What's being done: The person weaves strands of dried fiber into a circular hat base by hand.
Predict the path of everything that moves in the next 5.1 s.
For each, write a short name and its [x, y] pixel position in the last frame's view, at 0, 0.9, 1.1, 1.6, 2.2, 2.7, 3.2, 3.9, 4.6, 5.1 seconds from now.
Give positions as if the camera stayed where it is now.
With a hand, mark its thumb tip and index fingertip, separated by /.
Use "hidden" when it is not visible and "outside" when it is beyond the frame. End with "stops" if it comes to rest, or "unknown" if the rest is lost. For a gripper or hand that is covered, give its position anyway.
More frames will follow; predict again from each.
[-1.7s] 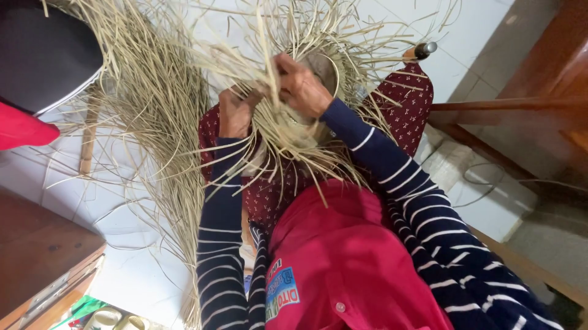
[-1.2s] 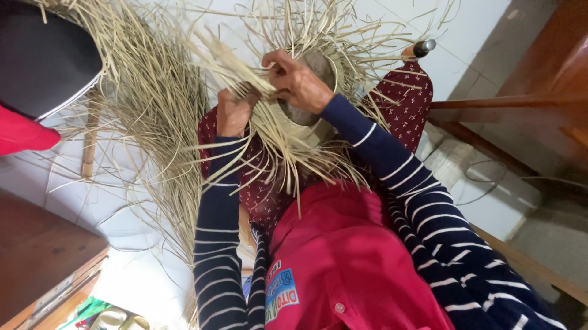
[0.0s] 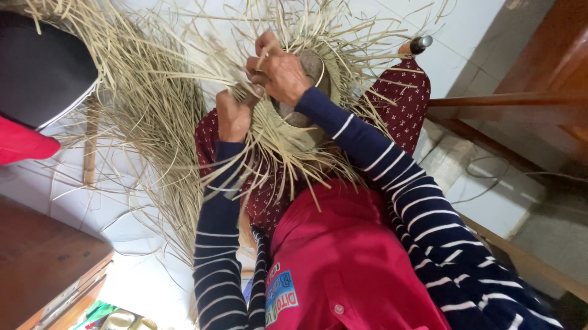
left hand: [258, 89]/[261, 84] [247, 93]/[228, 92] [263, 84]/[241, 103] [263, 90]/[250, 87] [256, 84]/[252, 86] [253, 90]/[228, 86] [254, 67]/[236, 84] [267, 74]/[252, 76] [270, 76]/[243, 55] [265, 74]/[258, 86]
right hand: [254, 74]/[256, 69] [256, 77]/[271, 78] [265, 97]/[271, 96] [261, 65]/[263, 67] [258, 89]/[260, 83] [270, 70]/[276, 74] [280, 115]/[275, 146] [281, 69]/[279, 70] [239, 22]/[244, 27] [271, 70]/[267, 67]

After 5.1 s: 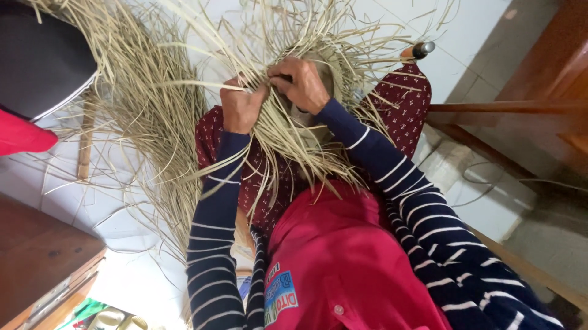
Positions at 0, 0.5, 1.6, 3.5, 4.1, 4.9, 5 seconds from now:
left hand: [267, 82]/[260, 93] [268, 89]/[261, 100] [253, 110]/[250, 105] [228, 120]/[238, 104] [241, 104]/[243, 95] [257, 110]/[250, 101] [252, 98]/[248, 100]
right hand: [273, 78]/[269, 75] [260, 72]/[268, 69] [240, 150]/[223, 155] [251, 101]/[249, 83] [251, 101]/[249, 92] [254, 90]/[252, 90] [241, 76]/[247, 80]

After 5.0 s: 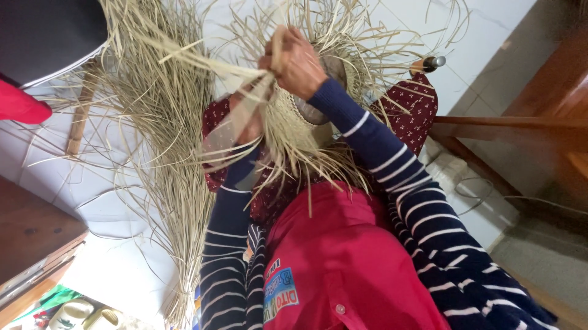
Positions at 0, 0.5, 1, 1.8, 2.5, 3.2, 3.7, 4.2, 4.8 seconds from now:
left hand: [269, 89]/[264, 90] [274, 92]/[271, 84] [263, 86]/[267, 91] [273, 81]/[275, 84] [264, 86]/[263, 103] [271, 81]/[274, 86] [271, 81]/[260, 99] [279, 83]/[260, 102] [276, 76]/[253, 96]
right hand: [262, 66]/[267, 69] [284, 72]/[276, 77] [280, 87]/[282, 90] [275, 83]/[277, 80] [271, 90]/[275, 85] [281, 85]/[281, 65] [276, 76]/[282, 67] [274, 62]/[280, 68] [293, 89]/[286, 83]

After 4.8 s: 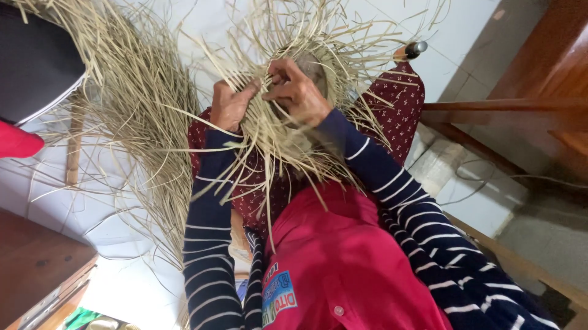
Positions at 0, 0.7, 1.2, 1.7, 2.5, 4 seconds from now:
partly woven straw hat on a round wooden form: [292, 97] [295, 101] [293, 101] [296, 98] [301, 106] [288, 89]
left hand: [259, 79]/[239, 102] [249, 95]/[246, 108] [265, 87]/[250, 99] [217, 65]/[238, 62] [241, 111]/[241, 94] [265, 101]/[249, 98]
right hand: [273, 92]/[265, 86] [268, 81]/[262, 79] [272, 83]/[278, 92] [278, 150]/[275, 174] [317, 91]/[328, 72] [302, 157]/[298, 150]

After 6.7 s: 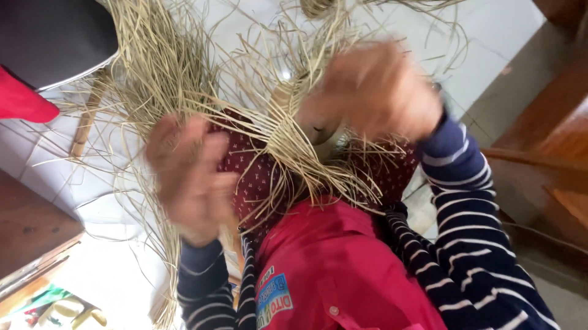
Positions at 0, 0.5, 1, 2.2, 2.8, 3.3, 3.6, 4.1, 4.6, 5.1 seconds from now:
partly woven straw hat on a round wooden form: [311, 115] [311, 115] [311, 115] [311, 115] [311, 115] [311, 115] [311, 115] [311, 115] [298, 112] [305, 113]
single long dried fiber strand: hidden hidden [365, 121] [341, 92] [313, 81] [229, 122] [307, 118] [245, 146] hidden hidden
left hand: [218, 167]/[220, 147] [163, 140]/[171, 142] [249, 126]/[255, 123] [272, 171]/[281, 163] [169, 164]/[174, 164] [165, 152]/[169, 148] [277, 127]/[286, 123] [204, 168]/[202, 168] [274, 149]/[256, 132] [276, 129]/[277, 134]
right hand: [341, 50]/[340, 53] [444, 43]/[509, 32] [283, 113]/[275, 113] [312, 183]/[307, 194] unknown

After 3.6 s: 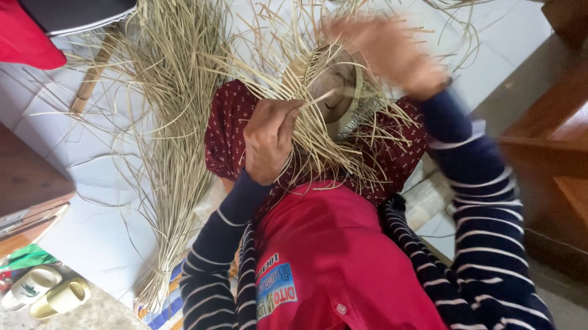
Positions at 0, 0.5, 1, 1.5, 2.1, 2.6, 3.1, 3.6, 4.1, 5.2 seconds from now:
single long dried fiber strand: [322, 97] [253, 126] hidden hidden hidden hidden hidden hidden hidden hidden
left hand: [291, 104]/[299, 101] [206, 146]/[205, 146] [281, 132]/[265, 113] [284, 112]/[285, 118] [276, 111]/[275, 104] [278, 112]/[276, 107] [283, 112]/[283, 107] [284, 109]/[284, 113] [284, 106]/[284, 106] [287, 107]/[287, 111]
right hand: [316, 101]/[316, 105] [292, 105]/[293, 105] [304, 101]/[309, 99] [395, 14]/[388, 17] [273, 111]/[276, 110] [279, 110]/[280, 105] [281, 110]/[282, 109] [283, 113]/[289, 106] [293, 115]/[292, 109] [281, 100]/[297, 102]

